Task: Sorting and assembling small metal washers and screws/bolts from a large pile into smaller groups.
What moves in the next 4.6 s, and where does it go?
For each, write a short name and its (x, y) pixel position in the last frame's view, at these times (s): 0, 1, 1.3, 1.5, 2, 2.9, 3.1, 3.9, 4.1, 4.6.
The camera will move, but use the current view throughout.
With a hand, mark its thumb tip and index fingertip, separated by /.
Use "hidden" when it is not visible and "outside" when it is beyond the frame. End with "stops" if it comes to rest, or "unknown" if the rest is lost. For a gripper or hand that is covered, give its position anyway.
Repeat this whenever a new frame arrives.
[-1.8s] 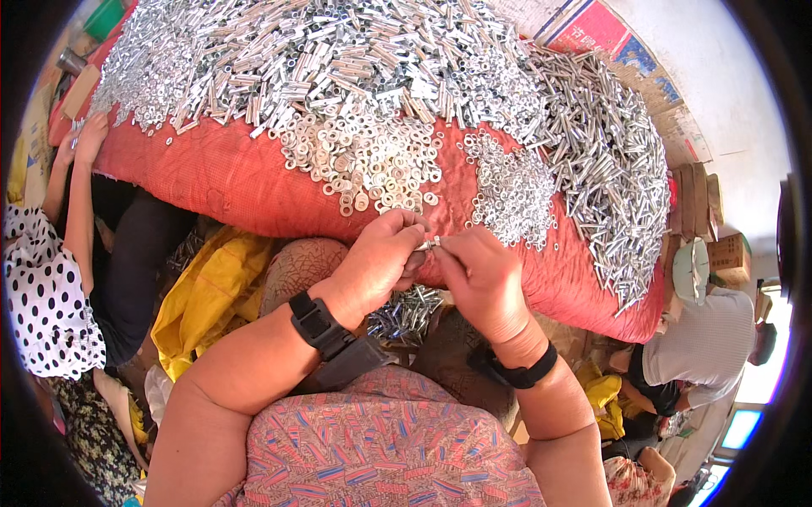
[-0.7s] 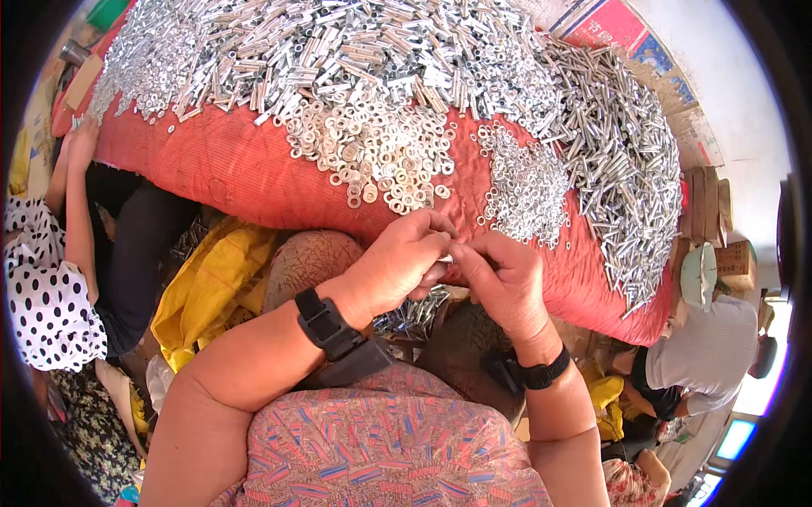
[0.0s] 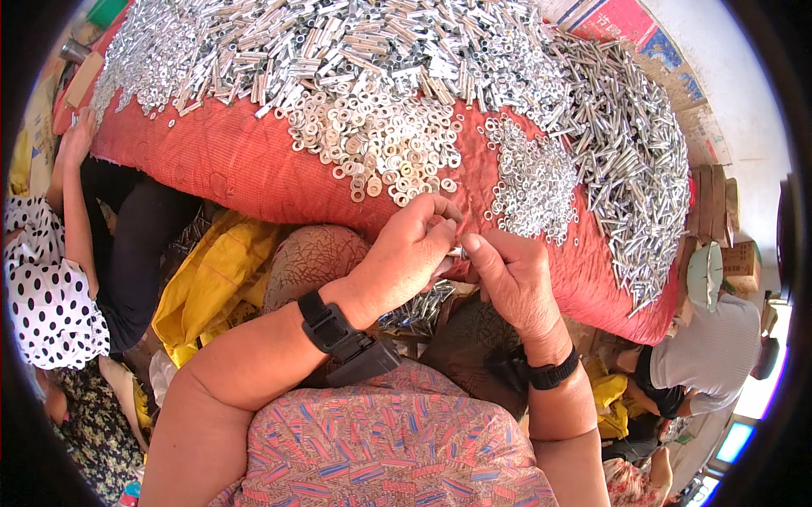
steel bolt: hidden hidden (598, 163) (585, 187) (476, 229) (462, 241) (451, 240) (433, 210) stops
silver metal sleeve: hidden hidden hidden hidden (444, 110) (447, 228) (436, 214) (433, 212) hidden hidden
left hand: (457, 224)/(462, 220) (463, 148)/(454, 133) (447, 103)/(444, 86) (443, 104)/(440, 88) (438, 122)/(441, 120) (441, 216)/(442, 220) (444, 206)/(438, 222) (427, 198)/(434, 215) (426, 190)/(433, 206) (427, 191)/(432, 203)
right hand: (468, 245)/(464, 255) (596, 167)/(601, 162) (602, 169)/(601, 166) (593, 192)/(591, 184) (477, 235)/(476, 225) (463, 248)/(462, 231) (457, 258)/(459, 222) (486, 211)/(492, 215) (461, 188)/(466, 190) (451, 183)/(458, 185)

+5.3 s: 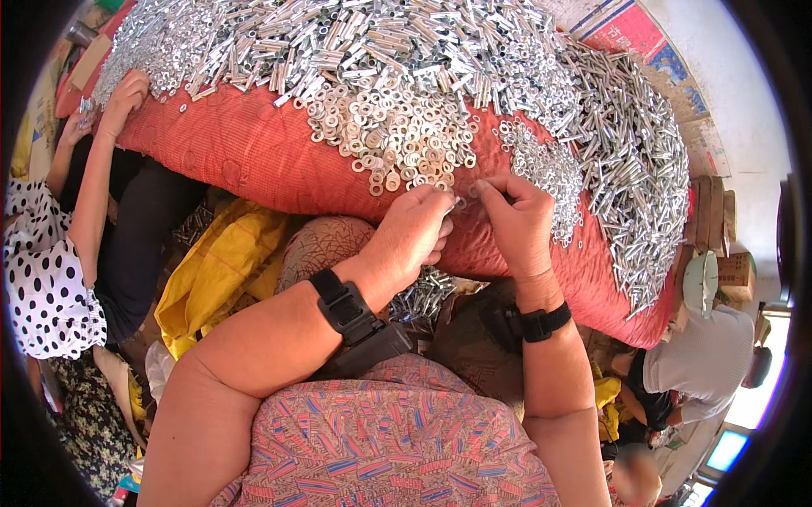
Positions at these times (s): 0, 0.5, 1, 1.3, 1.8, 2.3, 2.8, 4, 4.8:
steel bolt: (455, 202) (462, 203) (460, 213) (459, 212) (457, 210) (462, 227) (468, 244) hidden hidden
small hex nut: hidden hidden hidden hidden (522, 114) (469, 225) (474, 245) hidden hidden
steel bolt: hidden hidden hidden hidden hidden hidden hidden (600, 184) (527, 201)
left hand: (454, 195)/(451, 206) (460, 202)/(462, 204) (456, 192)/(460, 198) (449, 193)/(454, 198) (449, 197)/(454, 205) (457, 208)/(461, 213) (471, 219)/(473, 213) (470, 157)/(465, 150) (487, 133)/(481, 140)
right hand: (481, 188)/(480, 189) (469, 215)/(471, 208) (473, 210)/(468, 203) (537, 125)/(541, 124) (529, 124)/(533, 125) (473, 237)/(477, 227) (477, 233)/(484, 242) (594, 186)/(604, 186) (550, 208)/(556, 202)

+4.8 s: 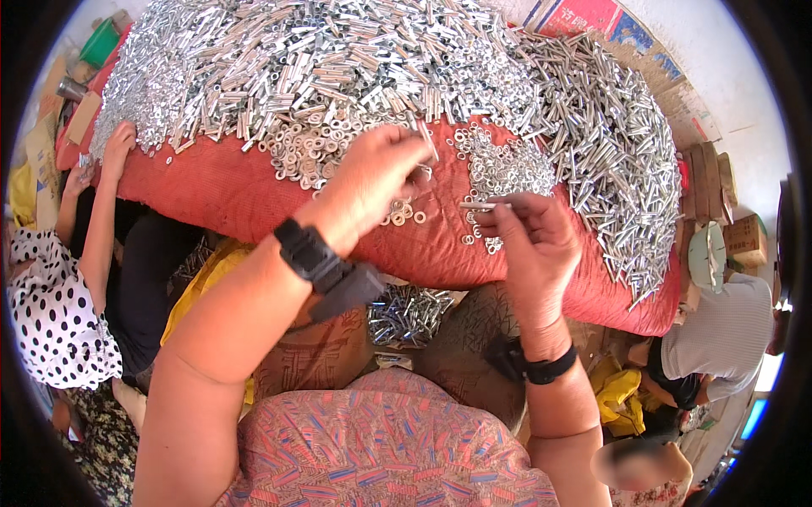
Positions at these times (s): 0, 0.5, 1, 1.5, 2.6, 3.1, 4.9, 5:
steel bolt: (478, 205) (422, 238) (399, 221) (399, 213) (412, 225) (410, 226) (415, 229) (415, 231)
silver metal sleeve: (428, 141) (398, 213) (398, 224) hidden hidden hidden (412, 233) (412, 234)
left hand: (430, 145)/(427, 153) (405, 220)/(410, 228) (394, 227)/(399, 228) (395, 212)/(394, 223) (405, 220)/(407, 220) (405, 222)/(411, 226) (407, 212)/(412, 216) (407, 213)/(412, 218)
right hand: (504, 208)/(510, 201) (440, 254)/(449, 259) (465, 238)/(470, 236) (448, 211)/(447, 208) (427, 229)/(422, 217) (428, 233)/(417, 213) (434, 225)/(432, 215) (433, 232)/(430, 221)

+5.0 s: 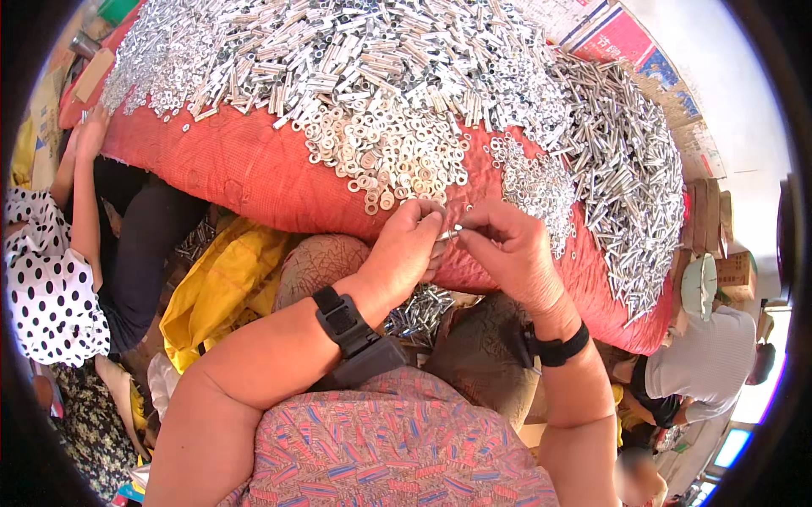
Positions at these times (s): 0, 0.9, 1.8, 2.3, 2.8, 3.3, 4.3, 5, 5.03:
steel bolt: (450, 233) (458, 254) (460, 256) (467, 259) hidden hidden hidden hidden hidden
silver metal sleeve: (445, 236) (455, 254) (453, 255) (460, 258) hidden hidden hidden hidden hidden
small hex nut: (458, 228) (466, 255) (468, 256) (474, 260) hidden hidden hidden hidden hidden
steel bolt: hidden hidden hidden hidden (586, 208) (571, 211) (463, 243) (430, 223) (430, 223)
silver metal sleeve: hidden hidden hidden hidden hidden (455, 120) (449, 216) (430, 224) (430, 224)
left hand: (443, 214)/(447, 219) (458, 225)/(461, 222) (449, 225)/(452, 220) (461, 228)/(462, 219) (437, 129)/(433, 118) (452, 127)/(445, 116) (457, 221)/(452, 232) (428, 199)/(432, 211) (431, 199)/(434, 210)
right hand: (469, 236)/(468, 225) (464, 243)/(476, 259) (501, 242)/(471, 257) (494, 238)/(475, 261) (579, 213)/(588, 218) (569, 216)/(570, 211) (475, 252)/(476, 230) (468, 178)/(472, 181) (467, 179)/(471, 182)

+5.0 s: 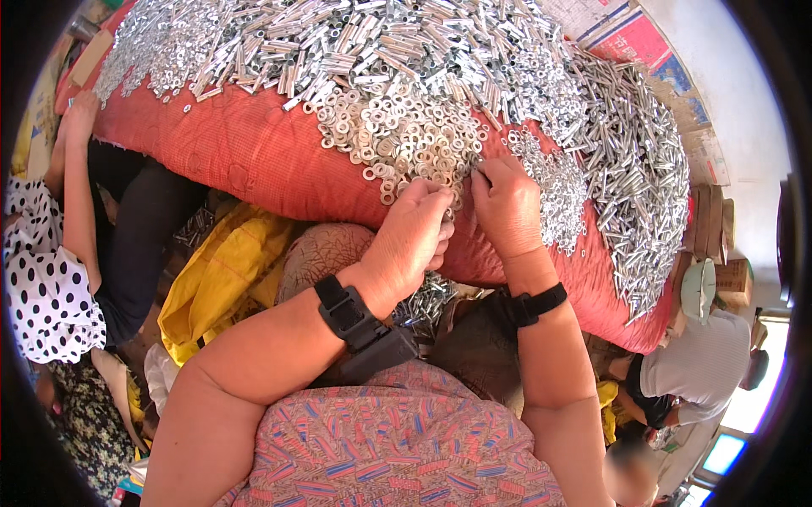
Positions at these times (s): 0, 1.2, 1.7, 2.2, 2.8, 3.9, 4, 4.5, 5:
steel bolt: (448, 214) (464, 212) (470, 216) (468, 221) (470, 234) (481, 237) (480, 243) hidden hidden
silver metal sleeve: (448, 215) hidden (463, 218) (464, 223) (462, 236) (474, 238) (474, 242) hidden hidden
left hand: (450, 190)/(452, 200) (459, 207)/(462, 206) (463, 194)/(466, 200) (464, 199)/(469, 208) (469, 216)/(471, 220) (478, 209)/(478, 205) (478, 209)/(478, 204) (511, 226)/(507, 209) (487, 125)/(493, 122)
right hand: (485, 170)/(488, 173) (476, 219)/(475, 210) (496, 189)/(492, 193) (545, 132)/(551, 133) (486, 241)/(488, 224) (517, 225)/(489, 254) (522, 222)/(493, 240) (588, 178)/(592, 182) (597, 181)/(604, 185)

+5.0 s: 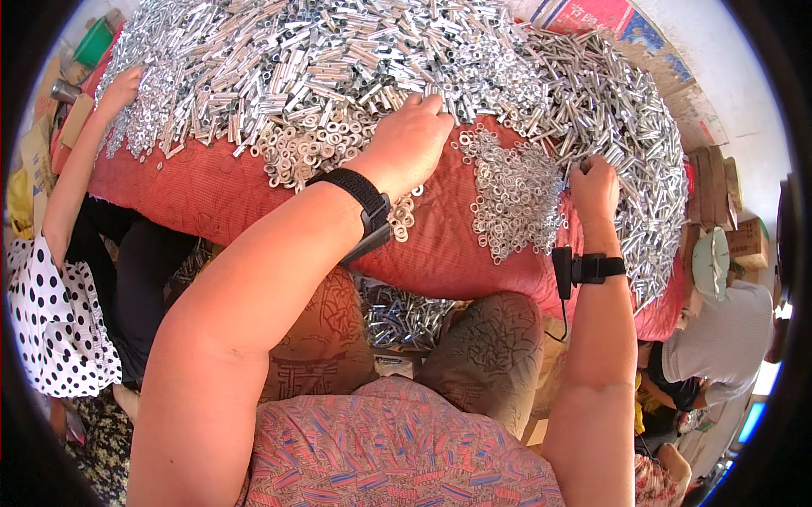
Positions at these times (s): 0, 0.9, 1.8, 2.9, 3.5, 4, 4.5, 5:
steel bolt: (585, 166) (426, 253) (393, 229) (414, 236) (429, 241) (419, 238) (425, 258) (433, 260)
silver metal sleeve: hidden (415, 224) (392, 231) hidden (424, 245) (414, 241) (421, 260) (428, 262)
small hex nut: hidden hidden hidden hidden hidden (495, 144) (431, 256) (438, 259)
left hand: (434, 132)/(440, 128) (420, 229)/(418, 232) (382, 208)/(394, 220) (408, 223)/(416, 225) (418, 219)/(425, 225) (411, 220)/(419, 228) (423, 234)/(429, 237) (429, 236)/(433, 234)
right hand: (575, 167)/(584, 170) (434, 275)/(436, 262) (427, 190)/(434, 189) (426, 240)/(422, 228) (513, 129)/(515, 126) (498, 152)/(501, 148) (435, 262)/(435, 249) (440, 264)/(434, 260)

